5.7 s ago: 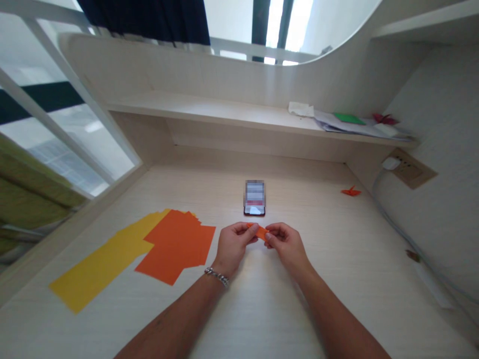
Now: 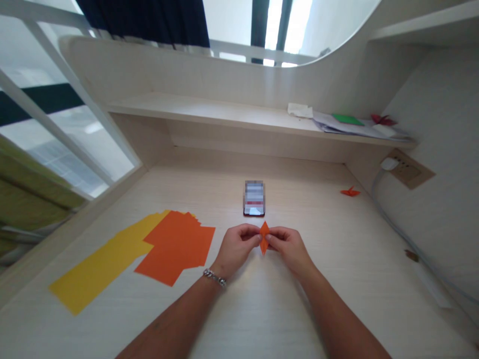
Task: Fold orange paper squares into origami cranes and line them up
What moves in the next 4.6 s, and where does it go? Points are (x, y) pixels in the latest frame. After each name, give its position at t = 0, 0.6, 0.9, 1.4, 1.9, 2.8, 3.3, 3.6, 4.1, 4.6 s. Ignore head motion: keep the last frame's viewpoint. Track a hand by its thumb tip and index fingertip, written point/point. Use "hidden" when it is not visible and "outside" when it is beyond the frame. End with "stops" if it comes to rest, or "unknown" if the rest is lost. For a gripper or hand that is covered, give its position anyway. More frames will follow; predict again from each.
orange origami crane: (264, 236) (265, 245) (265, 244) (264, 249) (266, 245) (264, 235) (267, 238) (267, 233) (266, 228) (268, 226)
right hand: (265, 237)/(263, 233) (268, 238)/(268, 235) (266, 239)/(270, 237) (264, 242)/(269, 240) (265, 237)/(271, 230) (266, 236)/(268, 230) (269, 235)/(272, 229) (276, 225)/(274, 224) (275, 226)/(277, 223) (268, 231)/(267, 230)

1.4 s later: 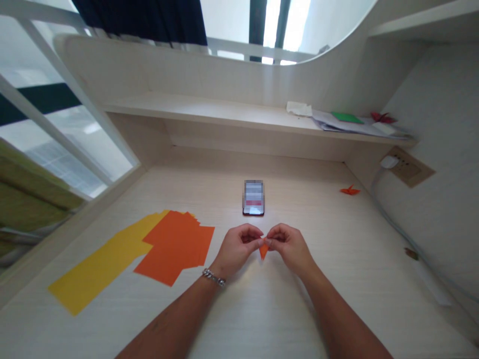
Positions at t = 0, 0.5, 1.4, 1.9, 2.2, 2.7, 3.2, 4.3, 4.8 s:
orange origami crane: (263, 248) (266, 244) (264, 234) (267, 237) (267, 232) (265, 228) (267, 225) (265, 225) (264, 228)
left hand: (266, 242)/(263, 237) (266, 237)/(262, 233) (263, 232)/(261, 234) (267, 237)/(265, 239) (265, 234)/(263, 236) (263, 230)/(263, 230) (266, 236)/(267, 228) (264, 235)/(262, 231) (264, 234)/(263, 230)
right hand: (264, 241)/(269, 240) (265, 236)/(270, 229) (266, 235)/(267, 230) (268, 234)/(271, 228) (276, 224)/(273, 223) (274, 225)/(277, 222) (268, 231)/(267, 229) stops

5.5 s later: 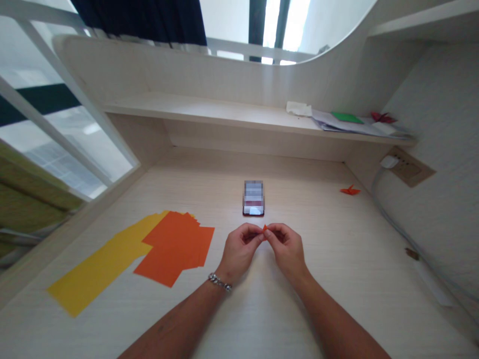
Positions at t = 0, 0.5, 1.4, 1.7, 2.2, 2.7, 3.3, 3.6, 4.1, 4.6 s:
orange origami crane: (265, 230) (266, 234) (264, 242) (258, 240) (258, 234) (261, 234) (262, 235) (263, 236) (264, 238) (264, 240)
right hand: (267, 233)/(266, 230) (267, 233)/(271, 228) (263, 237)/(264, 238) (259, 242)/(262, 235) (263, 236)/(265, 231) (266, 235)/(266, 234) (267, 237)/(265, 232) stops

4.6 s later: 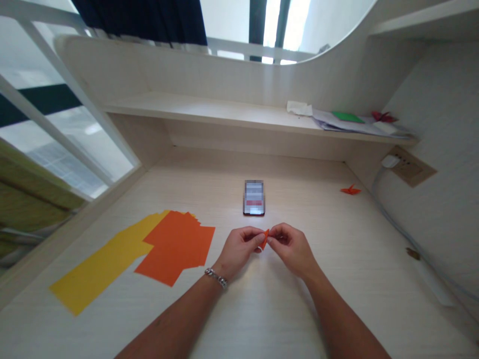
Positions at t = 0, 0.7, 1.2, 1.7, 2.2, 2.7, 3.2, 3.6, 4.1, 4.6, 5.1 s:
left hand: (267, 236)/(269, 240) (267, 235)/(269, 244) (267, 239)/(266, 238) (266, 236)/(263, 234) (266, 235)/(264, 233) (266, 233)/(265, 236) (266, 232)/(264, 234) (267, 235)/(267, 231) (266, 239)/(260, 232) (267, 241)/(262, 234) (267, 238)/(262, 238)
right hand: (269, 239)/(268, 237) (271, 241)/(266, 238) (272, 238)/(266, 241) (270, 237)/(264, 237) (269, 236)/(266, 236) (267, 237)/(265, 238) (268, 232)/(265, 234) (268, 233)/(266, 235) (265, 235)/(264, 237) (272, 228)/(266, 233) (269, 232)/(267, 235)

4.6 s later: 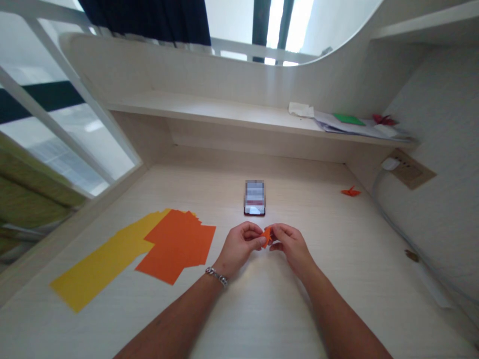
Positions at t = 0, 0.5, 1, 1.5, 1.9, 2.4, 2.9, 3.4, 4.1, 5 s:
left hand: (268, 241)/(262, 235) (267, 239)/(263, 238) (264, 231)/(264, 234) (263, 234)/(263, 229) (264, 235)/(263, 232) (262, 236)/(264, 234) (263, 236)/(260, 250) (263, 231)/(261, 242) (258, 230)/(258, 240) (260, 230)/(260, 243)
right hand: (273, 228)/(267, 233) (270, 232)/(267, 235) (271, 230)/(268, 232) (274, 231)/(273, 226) (268, 232)/(268, 232) (268, 239)/(265, 246) (267, 238)/(267, 247) (269, 230)/(269, 238) (273, 228)/(271, 236) (274, 232)/(271, 240)

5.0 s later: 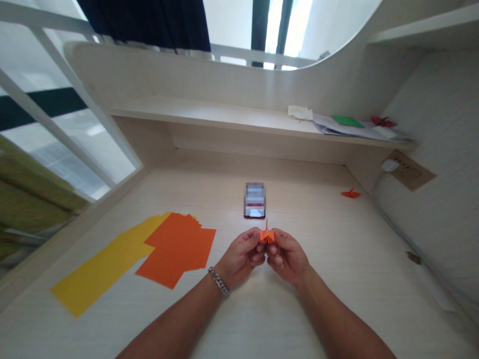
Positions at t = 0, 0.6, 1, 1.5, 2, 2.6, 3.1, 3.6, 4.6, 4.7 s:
orange origami crane: (267, 235) (265, 235) (266, 233) (267, 232) (268, 232) (269, 230) (270, 229) (269, 230) (266, 225) (266, 226)
left hand: (260, 233)/(260, 246) (258, 232)/(257, 242) (257, 230)/(257, 240) (258, 231)/(258, 240) (263, 232)/(262, 244) (261, 230)/(262, 243) (261, 230)/(260, 242) (249, 225)/(250, 242) (258, 227)/(256, 239) (258, 227)/(257, 239)
right hand: (274, 234)/(271, 242) (276, 233)/(276, 243) (281, 224)/(274, 239) (284, 219)/(279, 238) (274, 226)/(272, 234) (277, 224)/(275, 231) (277, 223)/(275, 230) (275, 225)/(274, 231) (268, 234)/(268, 232) (269, 234)/(267, 233)

